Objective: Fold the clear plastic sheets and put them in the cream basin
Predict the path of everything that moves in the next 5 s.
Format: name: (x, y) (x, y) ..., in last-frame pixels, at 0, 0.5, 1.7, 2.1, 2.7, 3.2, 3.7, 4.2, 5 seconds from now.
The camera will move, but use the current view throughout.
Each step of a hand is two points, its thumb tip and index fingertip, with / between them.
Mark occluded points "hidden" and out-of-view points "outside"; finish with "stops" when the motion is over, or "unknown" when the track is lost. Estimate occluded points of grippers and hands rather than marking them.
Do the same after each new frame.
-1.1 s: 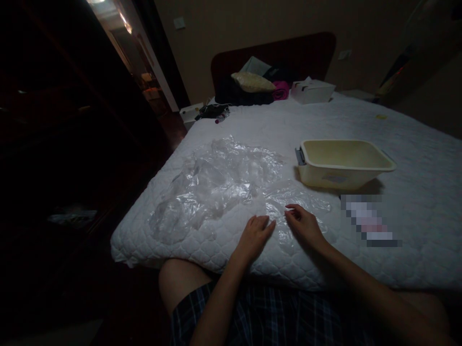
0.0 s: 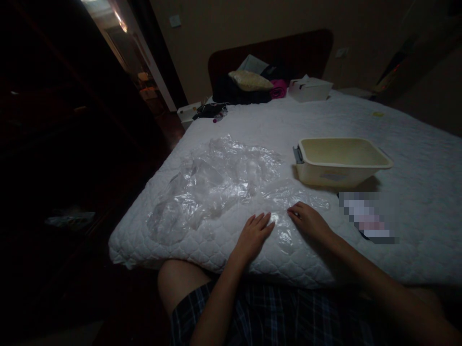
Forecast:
left hand: (268, 233)/(276, 225) (271, 235)/(277, 224) (274, 239)/(279, 232) stops
right hand: (290, 213)/(286, 214) (297, 238)/(285, 234) (295, 247)/(282, 237) (296, 243)/(283, 237) (293, 239)/(282, 235) (291, 234)/(283, 229) (288, 224)/(289, 220) (285, 221)/(277, 217) (280, 215)/(275, 213)

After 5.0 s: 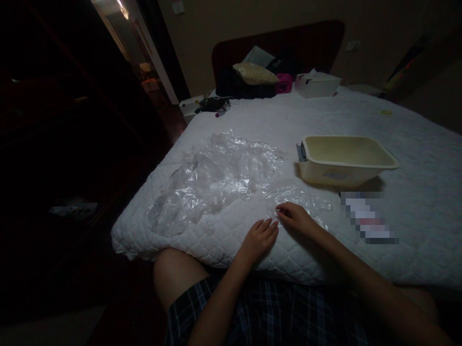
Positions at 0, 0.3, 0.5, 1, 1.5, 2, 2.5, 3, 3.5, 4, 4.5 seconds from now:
left hand: (274, 236)/(279, 230) (273, 236)/(278, 230) (276, 239)/(281, 232) (291, 237)/(295, 230) (290, 238)/(295, 231) (291, 239)/(294, 231) (291, 239)/(294, 232) (291, 239)/(294, 233) (290, 239)/(293, 234) (291, 239)/(294, 235) (307, 239)/(309, 232)
right hand: (280, 212)/(275, 209) (292, 210)/(287, 208) (305, 219)/(297, 216) (316, 233)/(305, 228) (313, 231)/(304, 227) (312, 231)/(303, 225) (300, 219)/(300, 216) (292, 214)/(285, 214) (287, 211)/(283, 213) (324, 215)/(316, 212) (323, 219)/(316, 216)

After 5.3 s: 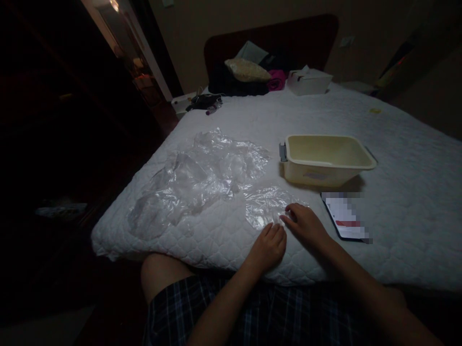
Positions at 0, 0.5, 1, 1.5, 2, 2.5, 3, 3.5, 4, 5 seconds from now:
clear plastic sheet: (274, 209) (274, 206) (273, 207) (272, 204) (270, 203) (265, 202) (263, 198) (263, 208) stops
left hand: (283, 242)/(286, 234) (283, 244)/(287, 234) (285, 247)/(287, 235) (298, 228)/(288, 211) (297, 225)/(288, 212) (297, 221)/(289, 208) (287, 209)/(286, 205) (237, 202)/(239, 205) (244, 200)/(244, 205) (245, 201)/(244, 198)
right hand: (283, 217)/(285, 213) (282, 216)/(280, 216) (308, 207)/(305, 201) (305, 204)/(306, 205) (296, 193)/(295, 195) (288, 192)/(284, 195) (294, 193)/(289, 194) (284, 200)/(283, 197) (283, 190)/(282, 193) (283, 197)/(279, 194)

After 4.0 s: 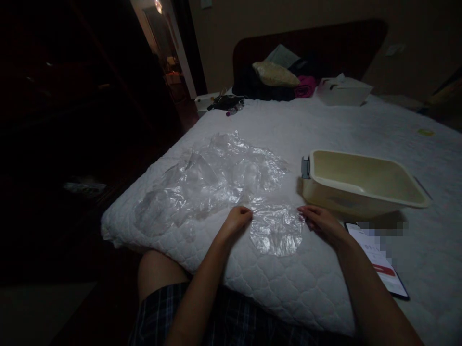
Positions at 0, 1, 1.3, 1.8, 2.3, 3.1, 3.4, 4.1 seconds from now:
clear plastic sheet: (276, 227) (274, 229) (274, 230) (274, 231) (275, 235) (275, 237) (274, 235) (274, 233)
left hand: (253, 214)/(253, 219) (255, 215)/(254, 211) (255, 219)/(254, 212) (254, 221)/(254, 219) (252, 220)/(253, 221) (250, 221)/(253, 219) (250, 221)/(253, 219) (248, 225)/(251, 225)
right hand: (300, 211)/(298, 213) (299, 219)/(294, 214) (297, 220)/(295, 216) (297, 221)/(296, 222) (298, 225)/(295, 224) (299, 229)/(301, 226) (300, 230)/(301, 226) (310, 223)/(304, 221)

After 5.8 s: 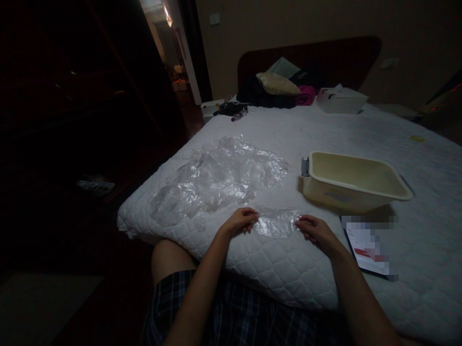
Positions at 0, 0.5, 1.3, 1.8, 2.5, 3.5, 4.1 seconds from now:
left hand: (260, 218)/(258, 217) (259, 219)/(258, 216) (258, 219)/(259, 219) (253, 224)/(259, 220) (255, 222)/(258, 218) (259, 242)/(264, 228) (259, 243)/(266, 231)
right hand: (296, 223)/(298, 221) (296, 221)/(297, 218) (297, 226)/(297, 222) (310, 219)/(307, 213) (265, 248)/(268, 225) (268, 242)/(268, 223) (285, 252)/(280, 230)

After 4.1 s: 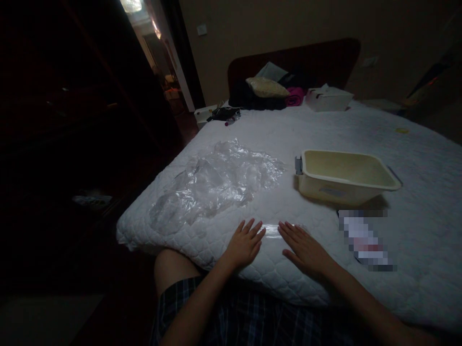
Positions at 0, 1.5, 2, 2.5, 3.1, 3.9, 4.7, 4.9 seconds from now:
left hand: (260, 244)/(266, 231) (262, 235)/(269, 231) (264, 236)/(270, 231) (267, 237)/(273, 233) (266, 236)/(273, 229) (271, 230)/(272, 228) stops
right hand: (287, 250)/(281, 229) (279, 232)/(272, 229) (288, 236)/(279, 226) (288, 233)/(280, 230) (287, 236)/(278, 229) (285, 232)/(280, 227) stops

